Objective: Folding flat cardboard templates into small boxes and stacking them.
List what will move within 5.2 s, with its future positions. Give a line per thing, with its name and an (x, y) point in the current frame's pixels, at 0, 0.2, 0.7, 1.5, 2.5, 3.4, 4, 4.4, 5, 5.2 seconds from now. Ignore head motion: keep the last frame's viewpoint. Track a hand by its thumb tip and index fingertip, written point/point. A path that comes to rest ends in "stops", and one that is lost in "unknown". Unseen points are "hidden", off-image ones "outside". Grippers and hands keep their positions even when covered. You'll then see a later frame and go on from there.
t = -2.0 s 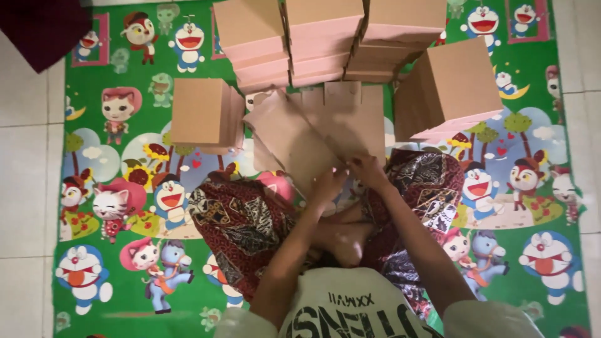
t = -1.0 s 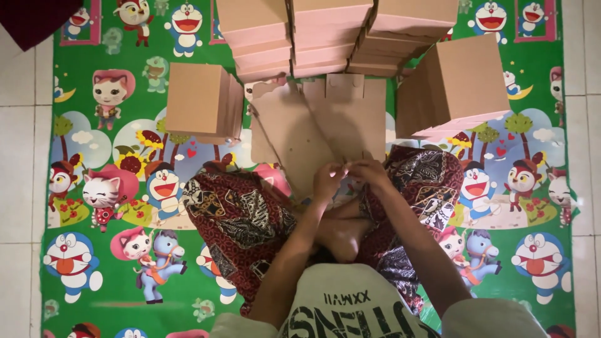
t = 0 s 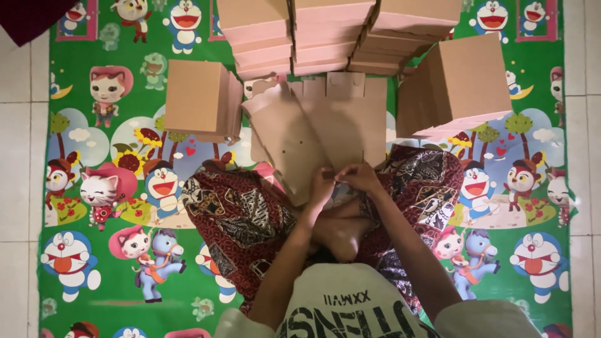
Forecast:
brown cardboard box template: (289, 143) (288, 144) (292, 142) (309, 137) (310, 152) (311, 166) (311, 167) (314, 165) stops
left hand: (337, 179)/(336, 172) (333, 181)/(334, 172) (318, 189)/(317, 173) (310, 186)/(300, 166) (337, 167)/(334, 160) (339, 175)/(337, 165) (341, 177)/(337, 170) (344, 179)/(339, 172) (344, 179)/(338, 172) (349, 183)/(343, 178)
right hand: (338, 180)/(340, 175) (334, 177)/(336, 173) (339, 178)/(342, 180) (346, 169)/(354, 172) (351, 163)/(354, 161) (344, 173)/(347, 171) (344, 176)/(346, 176) stops

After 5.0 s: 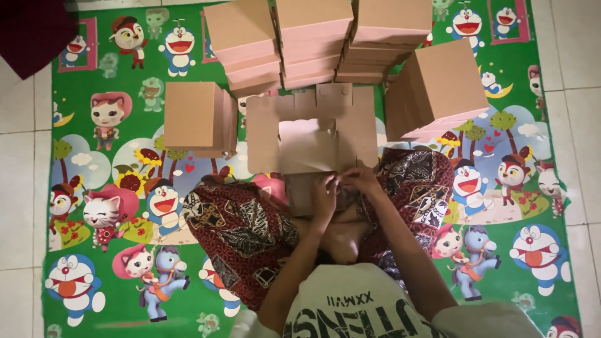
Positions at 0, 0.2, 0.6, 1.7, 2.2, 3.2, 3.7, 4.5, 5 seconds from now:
left hand: (338, 181)/(332, 174) (343, 184)/(337, 180) (342, 197)/(329, 191) (344, 205)/(338, 205) (340, 204)/(338, 208) stops

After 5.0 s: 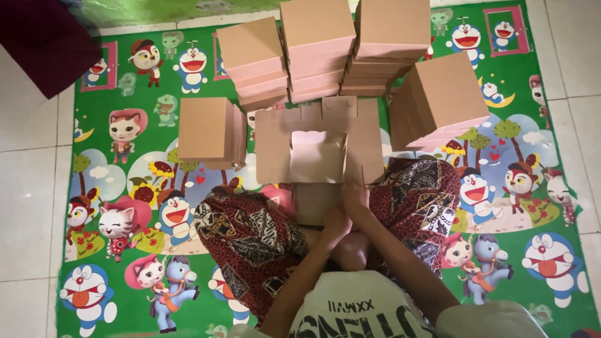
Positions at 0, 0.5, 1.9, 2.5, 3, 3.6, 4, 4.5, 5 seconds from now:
brown cardboard box template: (317, 178) (319, 178) (314, 173) (306, 143) (310, 154) (306, 170) (303, 167) stops
left hand: (344, 214)/(344, 223) (343, 216)/(343, 224) (289, 193)/(292, 183) (296, 175)/(297, 164) (323, 182)/(317, 186) (329, 194)/(326, 193) (323, 193)/(320, 190) (322, 180)/(320, 180) (329, 177)/(330, 173)
right hand: (351, 188)/(348, 193) (353, 187)/(349, 193) (342, 171)/(351, 168) (326, 192)/(323, 182) (335, 171)/(356, 163) (338, 184)/(345, 181) (346, 183)/(351, 175) (333, 184)/(336, 181) (331, 180)/(334, 181)

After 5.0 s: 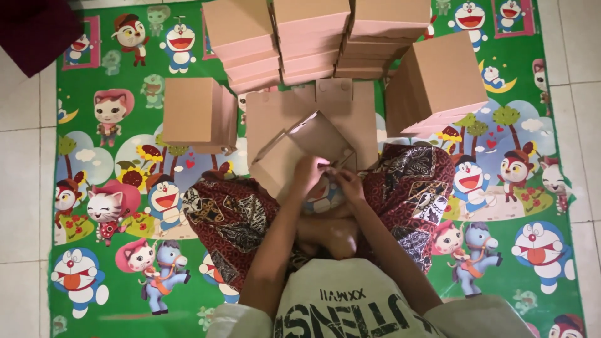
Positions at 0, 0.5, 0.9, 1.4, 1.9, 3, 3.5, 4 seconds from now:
left hand: (326, 168)/(328, 163) (325, 168)/(325, 161) (330, 171)/(328, 166) (323, 173)/(325, 180) (321, 181)/(325, 177) (313, 187)/(306, 170) (298, 201)/(293, 200) (300, 197)/(297, 195)
right hand: (329, 170)/(332, 172) (329, 173)/(332, 170) (330, 173)/(331, 169) (328, 177)/(328, 171) (329, 177)/(330, 171) (336, 163)/(334, 156) (313, 204)/(319, 200) (322, 197)/(322, 196)

